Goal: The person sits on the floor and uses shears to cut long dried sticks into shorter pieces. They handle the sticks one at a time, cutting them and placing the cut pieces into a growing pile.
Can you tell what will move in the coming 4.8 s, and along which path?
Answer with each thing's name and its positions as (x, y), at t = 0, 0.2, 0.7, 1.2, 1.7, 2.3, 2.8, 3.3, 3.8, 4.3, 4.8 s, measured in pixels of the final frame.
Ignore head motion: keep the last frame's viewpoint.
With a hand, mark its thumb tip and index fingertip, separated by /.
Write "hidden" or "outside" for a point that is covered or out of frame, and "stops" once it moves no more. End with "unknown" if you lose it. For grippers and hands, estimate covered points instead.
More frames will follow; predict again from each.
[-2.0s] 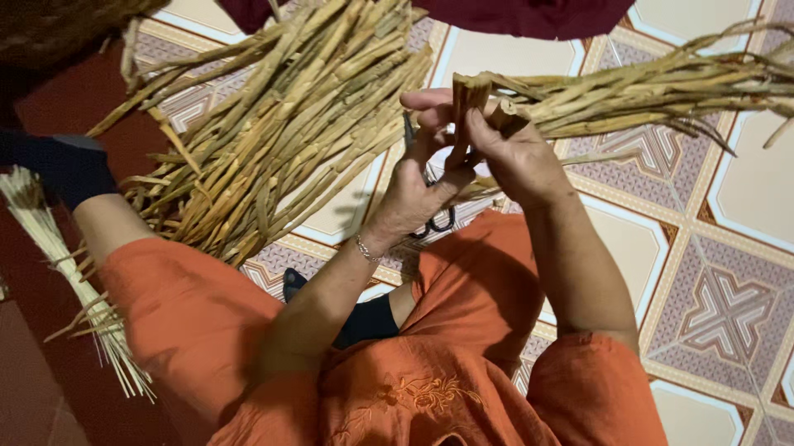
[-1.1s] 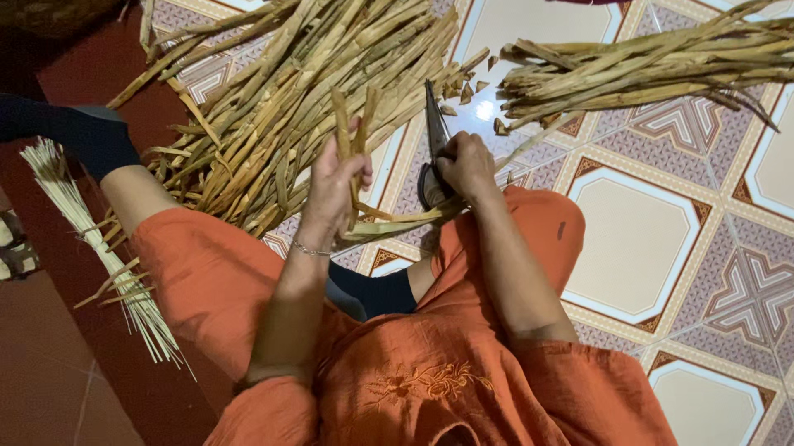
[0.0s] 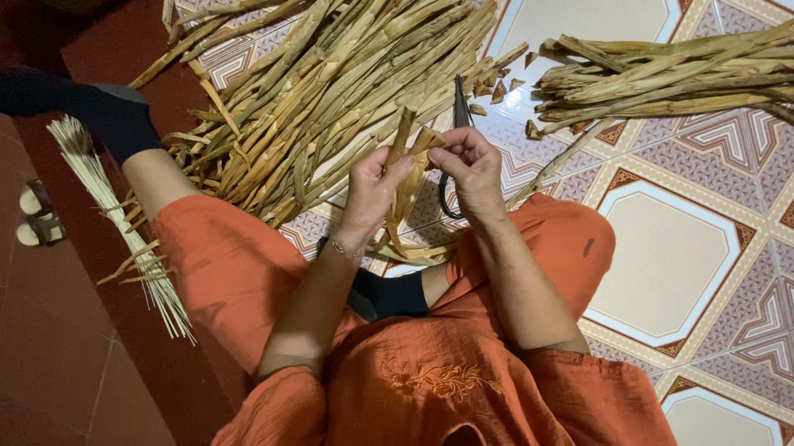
large black-handled shears: (460, 134) (460, 134) (470, 149) (472, 153) (464, 147) (458, 161) (461, 160) (507, 140) (665, 184) (661, 184) (657, 181)
small bunch of dried stalks: (402, 173) (402, 173) (377, 164) (394, 160) (412, 146) (417, 143) (422, 143) (435, 149) (545, 115) (540, 111) (516, 123)
left hand: (411, 161)/(415, 158) (408, 156)/(410, 159) (383, 142)/(387, 141) (400, 138)/(400, 138) (422, 114)/(420, 109) (430, 118)/(432, 109) (437, 119)/(436, 114) (460, 116)/(459, 110) (566, 115)/(556, 104) (562, 118)/(554, 111) (554, 116)/(543, 97)
right hand: (433, 150)/(439, 143) (442, 150)/(446, 131) (465, 180)/(483, 163) (464, 157)/(462, 161) (456, 172)/(466, 147) (450, 185)/(466, 154) (455, 183)/(462, 166) (494, 173)/(502, 145) (678, 204)/(642, 162) (677, 201)/(637, 162) (671, 196)/(632, 161)

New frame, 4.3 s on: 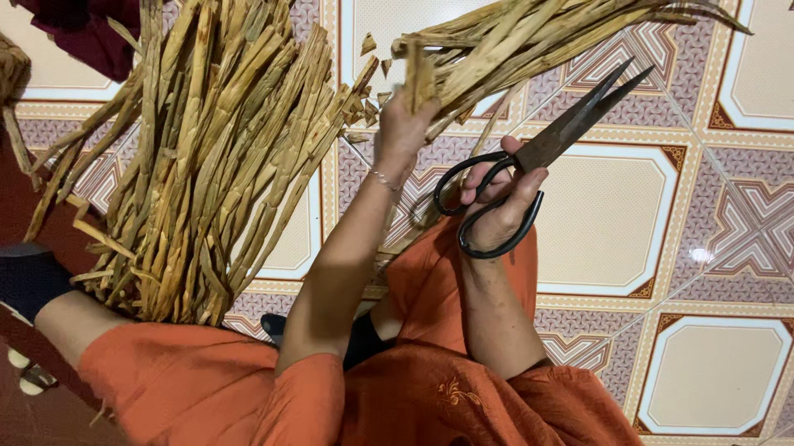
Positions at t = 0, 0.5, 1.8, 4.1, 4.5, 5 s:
large black-handled shears: (533, 156) (529, 154) (516, 152) (415, 205) (426, 179) (446, 135)
small bunch of dried stalks: (416, 105) (391, 130) (416, 101) outside hidden hidden
left hand: (438, 104)/(431, 98) (423, 111)/(408, 92) (433, 92)/(427, 80) outside (506, 28)/(501, 41) (314, 127)/(316, 121)
right hand: (549, 175)/(506, 140) (542, 171)/(500, 140) (523, 163)/(488, 138) (392, 163)/(398, 163) (388, 164)/(394, 166) (430, 138)/(426, 153)

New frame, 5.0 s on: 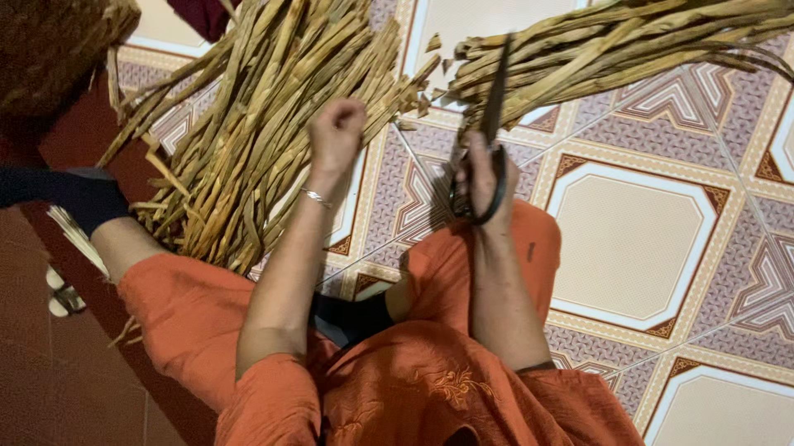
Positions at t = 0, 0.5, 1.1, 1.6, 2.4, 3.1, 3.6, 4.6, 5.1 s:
large black-handled shears: (488, 136) (460, 137) (422, 146) (408, 156) (415, 150) (414, 151) (409, 158) (420, 150) (412, 151)
fanned bunch of dried stalks: hidden (351, 125) (359, 173) (372, 166) (338, 134) (358, 158) stops
left hand: (365, 113)/(368, 108) (353, 129)/(356, 132) (358, 180)/(359, 175) (373, 171)/(377, 164) (354, 113)/(346, 112) (366, 162)/(365, 161) (362, 159)/(368, 154) (357, 147)/(362, 150) (362, 158)/(365, 160)
right hand: (472, 136)/(465, 152) (465, 142)/(444, 141) (429, 156)/(412, 144) (407, 169)/(402, 179) (415, 156)/(404, 160) (415, 158)/(411, 179) (407, 165)/(404, 174) (422, 161)/(413, 172) (411, 165)/(409, 178)

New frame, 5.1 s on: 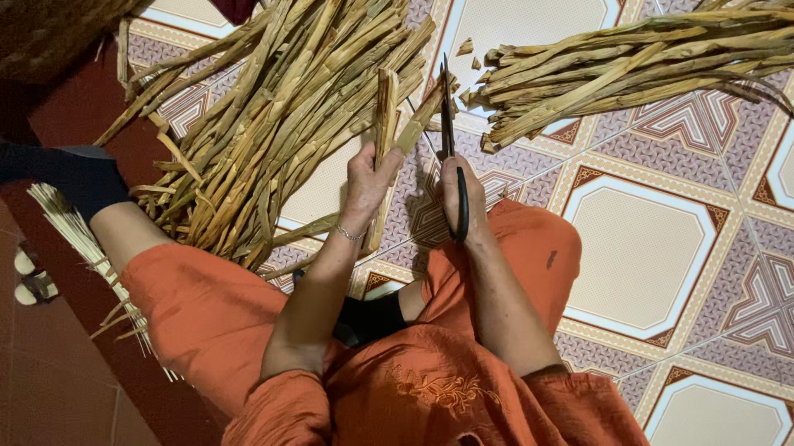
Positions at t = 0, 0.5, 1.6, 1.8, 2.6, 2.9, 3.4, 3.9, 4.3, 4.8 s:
large black-handled shears: (450, 149) (456, 152) (458, 144) (460, 144) (451, 150) (452, 149) (490, 145) (477, 146) (469, 147) (446, 148)
fanned bunch of dried stalks: (388, 151) (395, 156) (376, 132) (373, 132) (384, 139) (387, 136) (388, 128) (324, 114) (364, 120) (363, 131)
left hand: (398, 151)/(399, 154) (404, 158)/(403, 162) (388, 135)/(384, 125) (389, 139)/(384, 130) (399, 147)/(397, 140) (402, 141)/(399, 137) (395, 142)/(387, 129) (347, 110)/(340, 108) (366, 128)/(360, 118) (380, 137)/(377, 134)
right hand: (451, 161)/(442, 175) (460, 162)/(441, 167) (461, 153)/(446, 162) (460, 156)/(449, 150) (451, 160)/(441, 169) (455, 159)/(437, 166) (499, 146)/(465, 147) (482, 150)/(456, 153) (473, 150)/(449, 157) (447, 161)/(438, 172)

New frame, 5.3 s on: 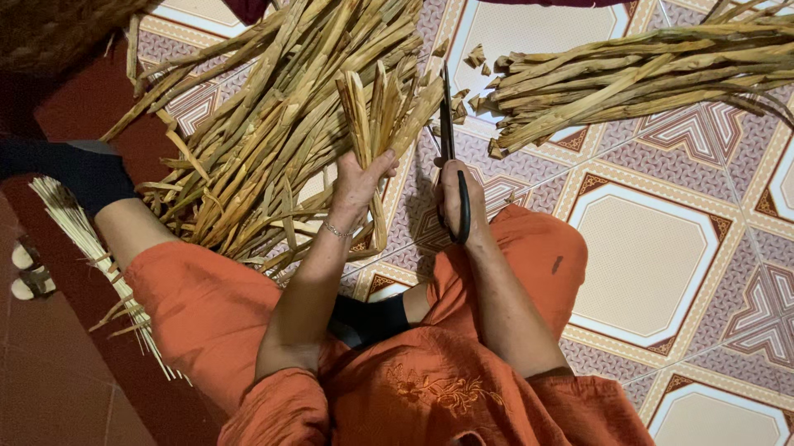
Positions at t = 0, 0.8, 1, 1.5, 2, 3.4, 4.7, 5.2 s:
large black-handled shears: (449, 154) (476, 149) (472, 151) (454, 155) (442, 159) (456, 148) (478, 144) (451, 147)
fanned bunch of dried stalks: (373, 146) (367, 140) (380, 128) (370, 129) (375, 137) (377, 123) (393, 121) (370, 114)
left hand: (391, 153)/(392, 151) (388, 152)/(381, 146) (386, 136)/(378, 131) (380, 137)/(373, 133) (394, 146)/(389, 142) (401, 132)/(396, 124) (392, 129)/(390, 125) (391, 125)/(384, 118)
right hand: (451, 164)/(438, 177) (479, 154)/(454, 162) (479, 153)/(454, 161) (452, 167)/(443, 170) (443, 170)/(436, 176) (457, 156)/(441, 165) (482, 147)/(456, 154) (453, 158)/(444, 169)

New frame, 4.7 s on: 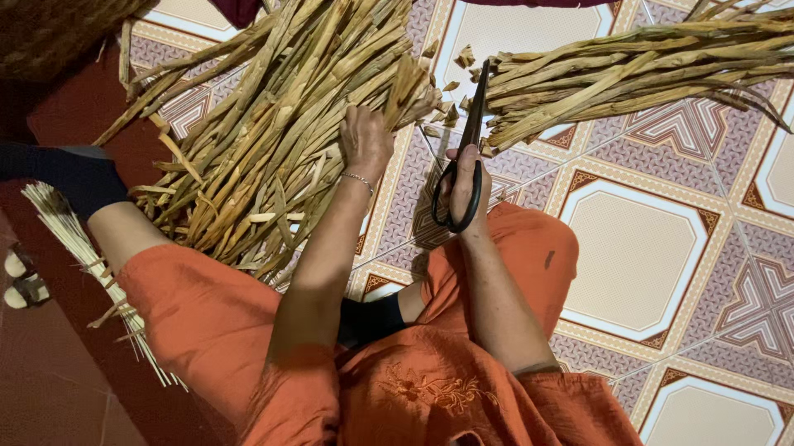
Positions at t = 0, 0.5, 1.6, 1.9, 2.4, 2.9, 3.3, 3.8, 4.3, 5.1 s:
large black-handled shears: (469, 146) (443, 149) (446, 149) (440, 146) (444, 144) (443, 142) (444, 143) (449, 145) (450, 146) (473, 130)
fanned bunch of dried stalks: (385, 124) (361, 117) (290, 57) (323, 101) (355, 126) (363, 132) (361, 131) (342, 129) (355, 131) (345, 115)
left hand: (384, 131)/(382, 127) (383, 128)/(376, 121) (308, 75)/(305, 71) (347, 104)/(341, 110) (376, 140)/(368, 144) (386, 151)/(371, 141) (385, 144)/(367, 133) (369, 136)/(360, 125) (381, 145)/(372, 135) (380, 123)/(373, 111)
right hand: (473, 149)/(448, 156) (444, 160)/(436, 171) (447, 159)/(431, 160) (441, 157)/(432, 142) (442, 155)/(432, 141) (434, 156)/(437, 151) (444, 157)/(437, 145) (456, 155)/(434, 155) (451, 163)/(438, 152) (461, 139)/(475, 134)

